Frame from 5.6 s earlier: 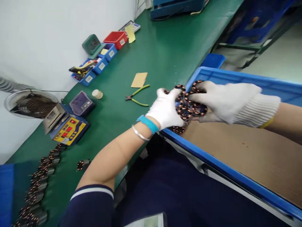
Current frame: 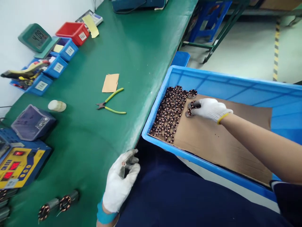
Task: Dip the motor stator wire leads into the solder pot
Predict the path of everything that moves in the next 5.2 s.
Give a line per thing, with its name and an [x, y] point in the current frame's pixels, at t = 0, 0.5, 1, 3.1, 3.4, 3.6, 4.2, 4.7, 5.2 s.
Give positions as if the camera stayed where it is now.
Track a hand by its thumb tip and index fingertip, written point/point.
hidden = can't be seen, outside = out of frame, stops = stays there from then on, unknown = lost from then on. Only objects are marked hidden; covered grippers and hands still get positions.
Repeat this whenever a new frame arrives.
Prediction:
cluster of copper-wound stators: [0, 208] [0, 208] [0, 208] outside outside outside outside outside [78, 203]
copper-wound motor stator: [48, 209] [48, 209] [55, 205] hidden hidden hidden hidden hidden hidden
copper-wound motor stator: hidden hidden hidden hidden hidden hidden hidden [16, 204] [62, 181]
left hand: [137, 161]/[135, 151] [93, 198]/[92, 187] [75, 205]/[44, 201] outside outside outside outside outside [8, 218]/outside

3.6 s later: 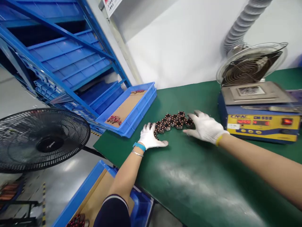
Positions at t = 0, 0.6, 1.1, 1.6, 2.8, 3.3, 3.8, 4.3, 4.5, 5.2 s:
cluster of copper-wound stators: [172, 122] [169, 125] [199, 170] [239, 202] [251, 182] [251, 177] stops
copper-wound motor stator: hidden hidden [176, 123] [189, 128] hidden hidden hidden hidden hidden hidden
copper-wound motor stator: hidden hidden [226, 140] [258, 172] outside [284, 187] [262, 176] [270, 175] [284, 174] [289, 177]
left hand: [165, 143]/[154, 123] [165, 141]/[167, 119] [204, 204]/[195, 149] [193, 129]/[187, 121] outside/[252, 165] outside/[294, 173] [281, 191]/[258, 159] [262, 182]/[265, 169] [282, 191]/[270, 197] outside/[268, 187]
right hand: [183, 129]/[188, 115] [171, 128]/[168, 114] [204, 184]/[193, 148] [251, 155]/[244, 150] outside outside/[272, 164] [294, 177]/[268, 164] [279, 178]/[270, 158] [286, 174]/[275, 157] [284, 175]/[271, 158]

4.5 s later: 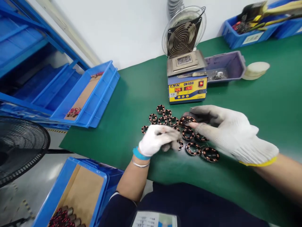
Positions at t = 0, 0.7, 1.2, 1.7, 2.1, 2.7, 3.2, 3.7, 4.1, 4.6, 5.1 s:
copper-wound motor stator: [187, 122] [187, 123] [187, 124] [188, 122] [201, 39] [189, 38] [198, 30] [161, 109] [168, 107] [194, 43] [191, 50]
left hand: [178, 133]/[177, 139] [187, 125]/[177, 133] [178, 123]/[175, 133] [181, 124]/[176, 136] [197, 147]/[195, 149] [200, 150]/[199, 139] [192, 143]/[193, 135] [166, 116]/[165, 112] [171, 117]/[166, 111] [182, 130]/[174, 115] [184, 133]/[176, 116]
right hand: [187, 121]/[186, 112] [185, 123]/[184, 113] [184, 124]/[184, 114] [186, 123]/[186, 112] [197, 40]/[207, 36] [186, 46]/[196, 41] [189, 33]/[207, 34] [159, 111]/[161, 98] [165, 105]/[167, 102] [192, 49]/[199, 41] [189, 57]/[195, 46]

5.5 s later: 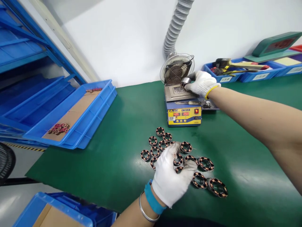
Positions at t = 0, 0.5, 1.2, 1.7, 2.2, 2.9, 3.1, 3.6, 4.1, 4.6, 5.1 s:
copper-wound motor stator: [186, 83] [190, 77] [240, 154] stops
copper-wound motor stator: hidden [218, 188] [217, 188] [210, 177] [198, 167] [200, 164] [202, 164] [201, 163] [200, 81] [186, 80] [188, 74]
left hand: [190, 164]/[179, 143] [190, 163]/[179, 143] [222, 200]/[221, 195] [229, 203]/[200, 155] [194, 175]/[194, 157] [176, 160]/[174, 168] [203, 171]/[189, 174] [197, 173]/[187, 179] [207, 176]/[198, 177] [201, 170]/[195, 174] [185, 168]/[178, 149]
right hand: [183, 87]/[189, 80] [188, 82]/[192, 77] [240, 152]/[235, 143] [207, 180]/[199, 161] [199, 172]/[199, 156] [196, 167]/[197, 154] [197, 164]/[198, 152] [197, 164]/[198, 151] [196, 84]/[204, 78] [181, 82]/[194, 83] [181, 80]/[192, 74]

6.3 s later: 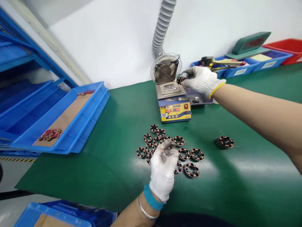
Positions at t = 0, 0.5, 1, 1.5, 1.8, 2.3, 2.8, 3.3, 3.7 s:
copper-wound motor stator: [182, 79] [177, 82] [178, 82] [214, 115] [243, 142] [244, 145] stops
copper-wound motor stator: hidden hidden hidden hidden hidden [199, 147] [201, 155] [180, 146] [186, 143]
left hand: [179, 149]/[171, 141] [179, 149]/[173, 142] [183, 151]/[176, 145] [201, 177]/[192, 156] [200, 168]/[198, 158] [203, 152]/[201, 149] [209, 171]/[193, 145] [179, 153]/[177, 136] [170, 151]/[171, 154]
right hand: [181, 84]/[184, 76] [176, 85]/[180, 83] [177, 84]/[181, 83] unknown

